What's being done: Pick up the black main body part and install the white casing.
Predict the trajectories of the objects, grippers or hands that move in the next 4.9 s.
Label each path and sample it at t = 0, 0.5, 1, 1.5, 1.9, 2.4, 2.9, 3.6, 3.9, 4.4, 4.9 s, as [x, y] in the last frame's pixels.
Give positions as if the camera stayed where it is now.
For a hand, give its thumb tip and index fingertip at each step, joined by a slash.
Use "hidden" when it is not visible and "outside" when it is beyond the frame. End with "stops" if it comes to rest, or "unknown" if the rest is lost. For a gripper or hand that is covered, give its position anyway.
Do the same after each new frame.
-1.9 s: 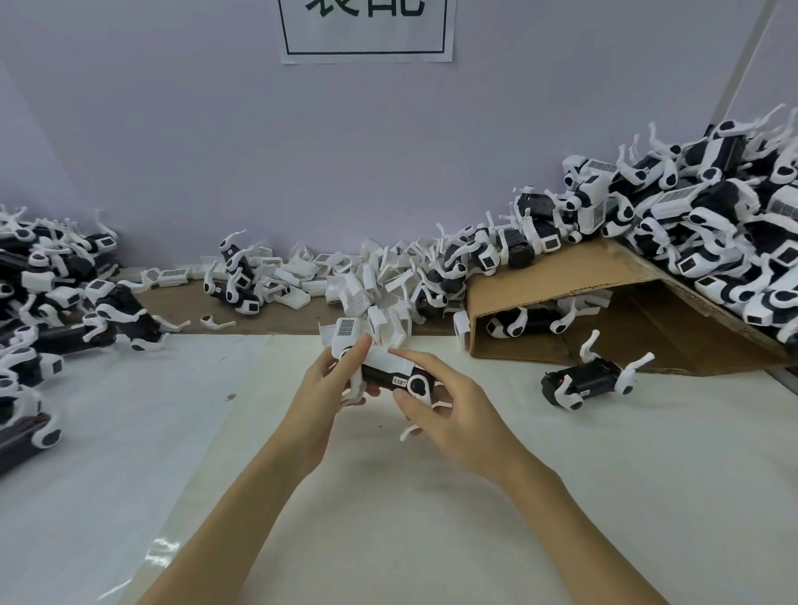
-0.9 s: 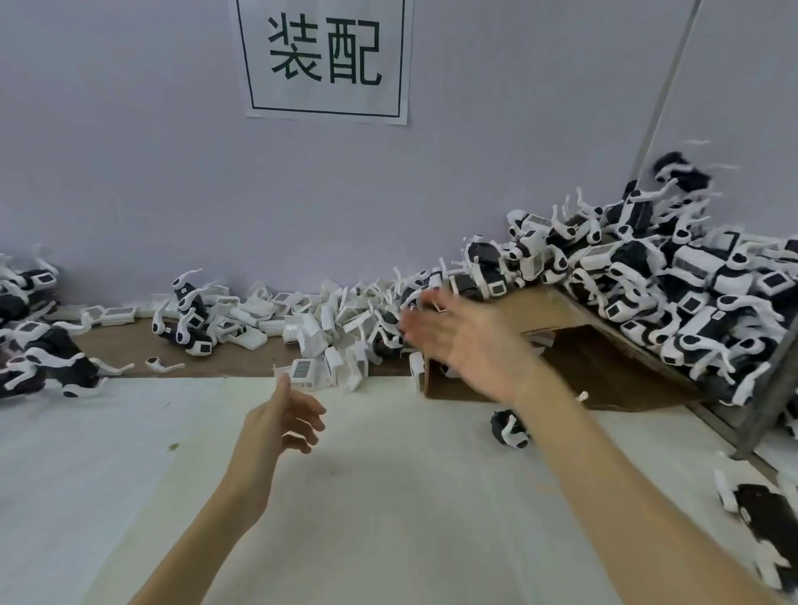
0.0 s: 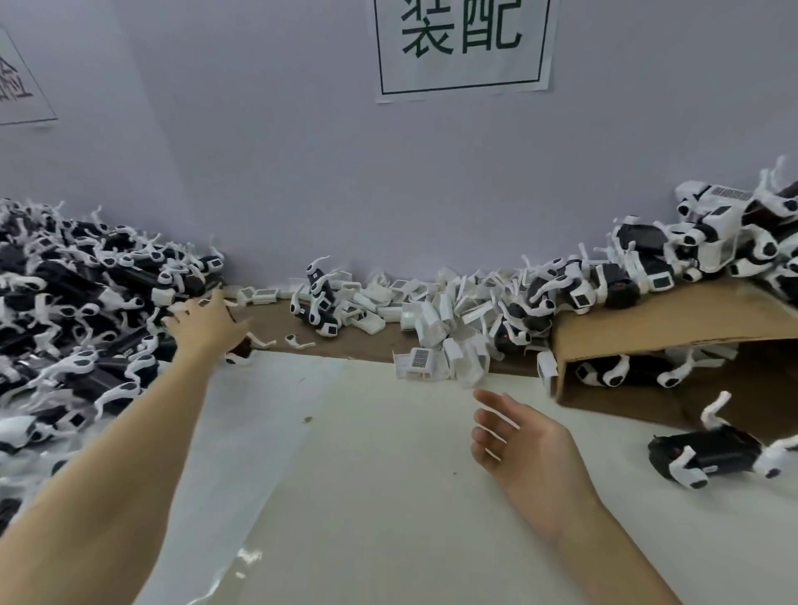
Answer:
black and white robot dog: [218, 329] [374, 312] [521, 419] [489, 400] [459, 408] [485, 413] [474, 411] [476, 430] [480, 430] [458, 431] [485, 414]
left hand: [254, 324]/[220, 296] [374, 315]/[374, 285] [478, 408]/[469, 368] [408, 356]/[452, 373] [440, 378]/[441, 377] [462, 390]/[459, 363] [412, 349]/[443, 365] [448, 372]/[447, 365] [457, 381]/[445, 349] [425, 362]/[438, 391] [454, 383]/[451, 346]
right hand: [494, 399]/[468, 396] [513, 395]/[494, 393] [541, 386]/[517, 399] [518, 397]/[508, 389] [491, 406]/[488, 383] [511, 415]/[510, 386] [490, 437]/[495, 369] [510, 407]/[497, 421] [507, 410]/[505, 391] [510, 408]/[493, 401] [516, 409]/[499, 408]

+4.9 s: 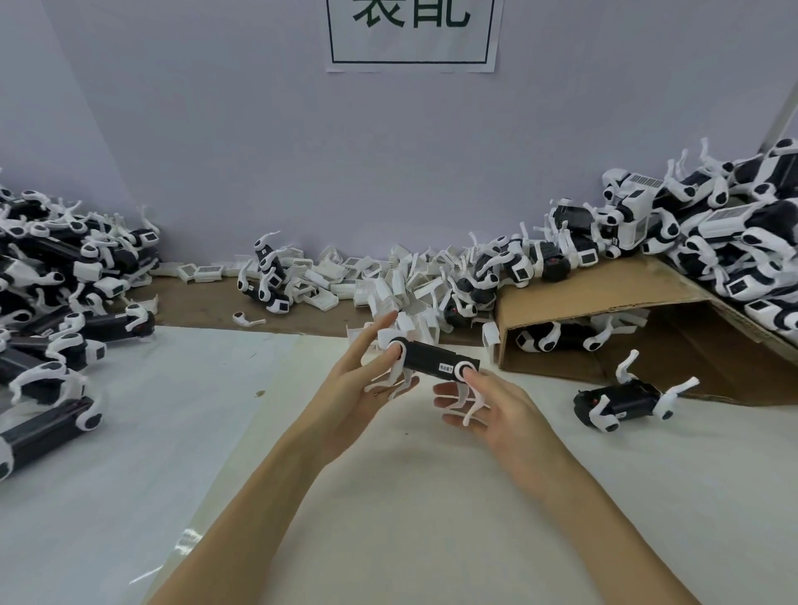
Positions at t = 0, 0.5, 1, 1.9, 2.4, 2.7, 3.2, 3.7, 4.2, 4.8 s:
black and white robot dog: [433, 361] [432, 365] [455, 385] [386, 394] [406, 404] [428, 401] [401, 385] [431, 392] [411, 391] [361, 381]
left hand: [406, 347]/[404, 315] [416, 353]/[406, 318] [458, 368]/[464, 338] [316, 318]/[368, 361] [371, 333]/[394, 381] [411, 350]/[409, 406] [347, 312]/[397, 350] [380, 342]/[432, 351] [367, 323]/[410, 336] [293, 327]/[338, 361]
right hand: [462, 370]/[448, 371] [455, 379]/[450, 366] [449, 401]/[446, 357] [398, 438]/[423, 386] [424, 381]/[415, 406] [451, 369]/[433, 401] [416, 430]/[426, 372] [431, 423]/[444, 366] [419, 431]/[437, 372] [456, 367]/[442, 324]

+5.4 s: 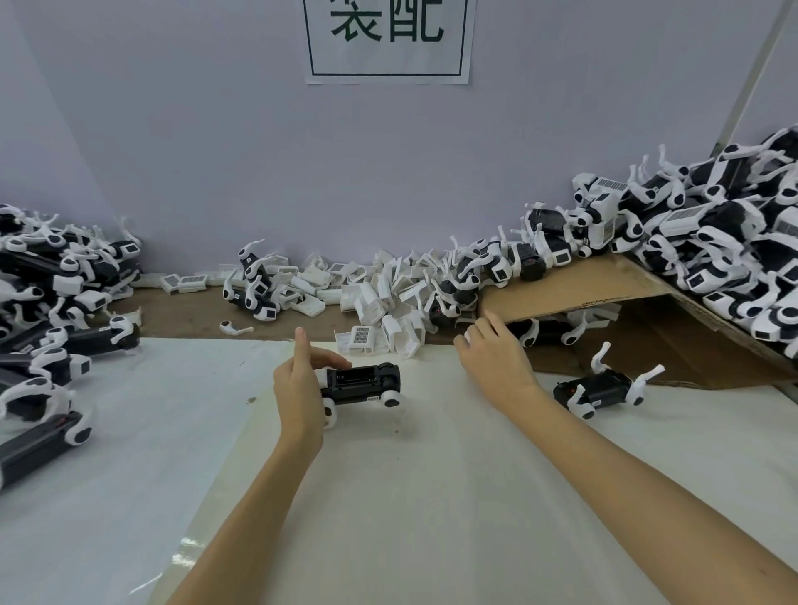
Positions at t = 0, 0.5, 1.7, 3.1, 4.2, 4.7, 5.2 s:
black and white robot dog: [358, 384] [382, 389] [417, 402] [422, 389] [418, 389] [422, 379] [433, 370]
white casing with grille: [471, 337] [463, 367] [416, 396] [427, 392] [426, 394] [432, 374] [445, 364]
left hand: [297, 332]/[345, 368] [330, 330]/[372, 371] [404, 366]/[398, 400] [418, 402]/[427, 366] [417, 400]/[427, 357] [422, 390]/[411, 370] [455, 385]/[409, 378]
right hand: [486, 349]/[472, 339] [460, 360]/[456, 356] [430, 383]/[420, 361] [431, 404]/[428, 377] [428, 401]/[422, 383] [428, 397]/[432, 355] [449, 395]/[441, 346]

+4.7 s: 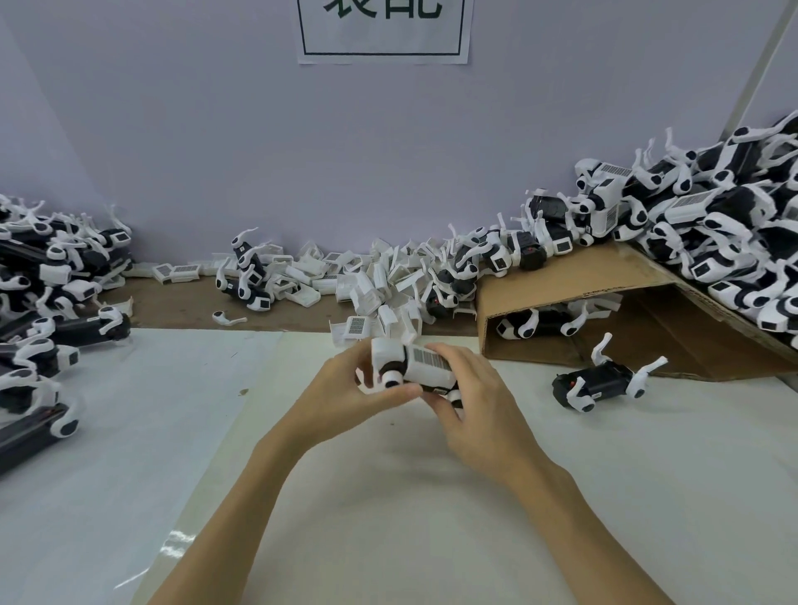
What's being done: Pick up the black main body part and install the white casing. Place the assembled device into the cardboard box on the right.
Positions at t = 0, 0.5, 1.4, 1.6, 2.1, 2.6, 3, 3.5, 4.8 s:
black and white robot dog: [416, 371] [428, 362] [406, 355] [409, 356] [504, 217] [651, 150] stops
black and white robot dog: [86, 329] [86, 329] [86, 329] [86, 329] [86, 329] [86, 329] [86, 329] [90, 317] [415, 343]
white casing with grille: [428, 365] [440, 356] [410, 345] [411, 348] [516, 208] hidden hidden hidden hidden
left hand: [416, 382]/[406, 362] [451, 377]/[404, 370] [356, 323]/[392, 344] [357, 315]/[397, 350] [319, 313]/[367, 334] [356, 327]/[390, 369] [311, 326]/[310, 333] [130, 341]/[123, 306] [400, 334]/[400, 337]
right hand: [424, 390]/[428, 346] [446, 387]/[437, 337] [439, 356]/[421, 367] [441, 356]/[427, 362] [548, 216]/[508, 236] [459, 319]/[442, 315] [423, 352]/[401, 345] [412, 353]/[390, 351] [440, 337]/[427, 350]

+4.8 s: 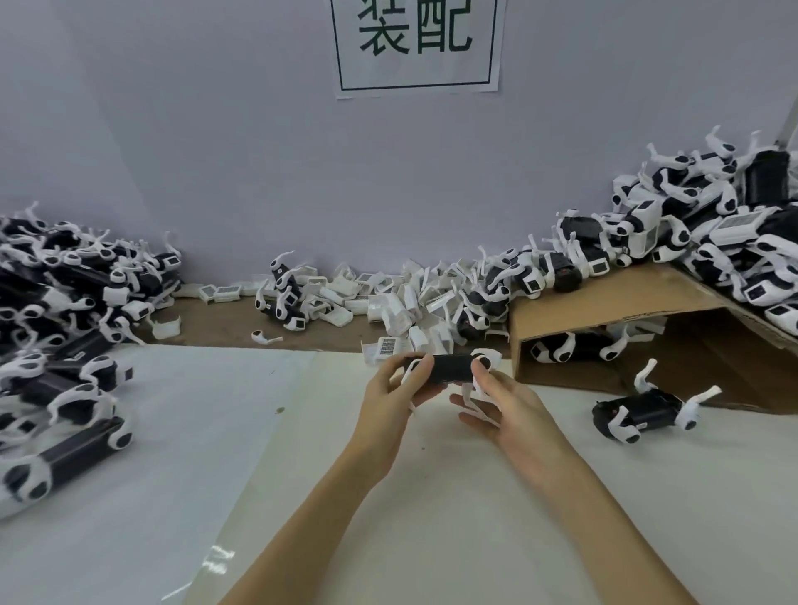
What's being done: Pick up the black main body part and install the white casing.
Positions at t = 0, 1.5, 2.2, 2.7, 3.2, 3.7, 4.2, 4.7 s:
black and white robot dog: [449, 369] [424, 387] [457, 374] [469, 401] [471, 404] [470, 395] [441, 379] [451, 380]
left hand: [432, 358]/[432, 360] [395, 353]/[399, 353] [423, 357]/[431, 343] [439, 376]/[450, 382] [458, 367]/[467, 358] [461, 377]/[452, 367] [415, 346]/[423, 359] [419, 350]/[434, 338]
right hand: [472, 361]/[459, 374] [432, 410]/[465, 344] [479, 364]/[459, 356] [420, 411]/[434, 371] [440, 424]/[468, 383] [443, 415]/[460, 373] [457, 392]/[461, 371] [456, 419]/[478, 363]

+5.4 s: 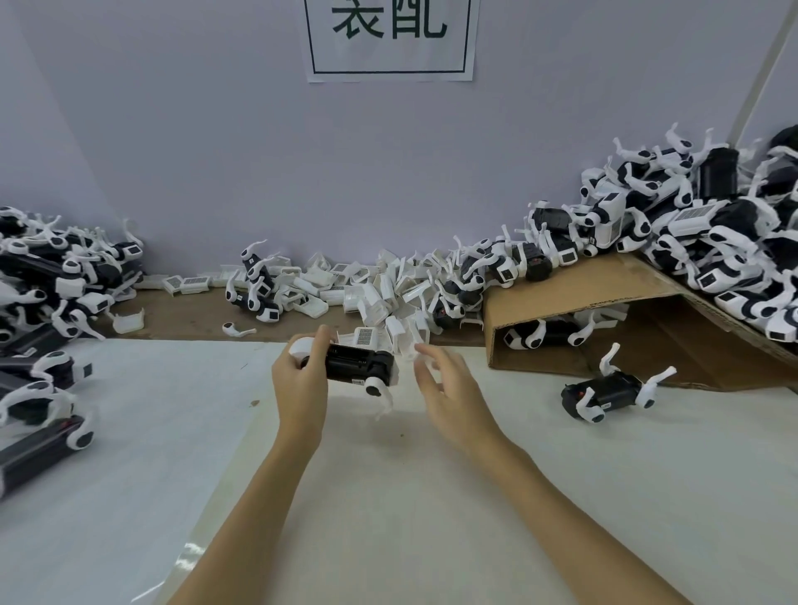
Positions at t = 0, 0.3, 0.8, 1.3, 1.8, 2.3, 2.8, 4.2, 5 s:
black and white robot dog: [348, 363] [355, 365] [404, 388] [423, 394] [426, 398] [432, 391] [443, 393] stops
white casing with grille: [418, 334] [417, 343] [452, 377] [444, 368] [439, 375] [437, 386] [449, 381] stops
left hand: [325, 328]/[334, 352] [330, 327]/[337, 350] [386, 344]/[384, 368] [405, 348]/[412, 369] [412, 347]/[416, 371] [398, 338]/[420, 372] [430, 358]/[431, 378] [430, 357]/[424, 386] [434, 363]/[426, 389]
right hand: [417, 361]/[414, 347] [427, 348]/[422, 348] [465, 369]/[462, 362] [464, 362]/[443, 339] [456, 376]/[437, 356] [420, 412]/[421, 360] [435, 406]/[440, 354] [430, 409]/[436, 360] [436, 414]/[437, 372]

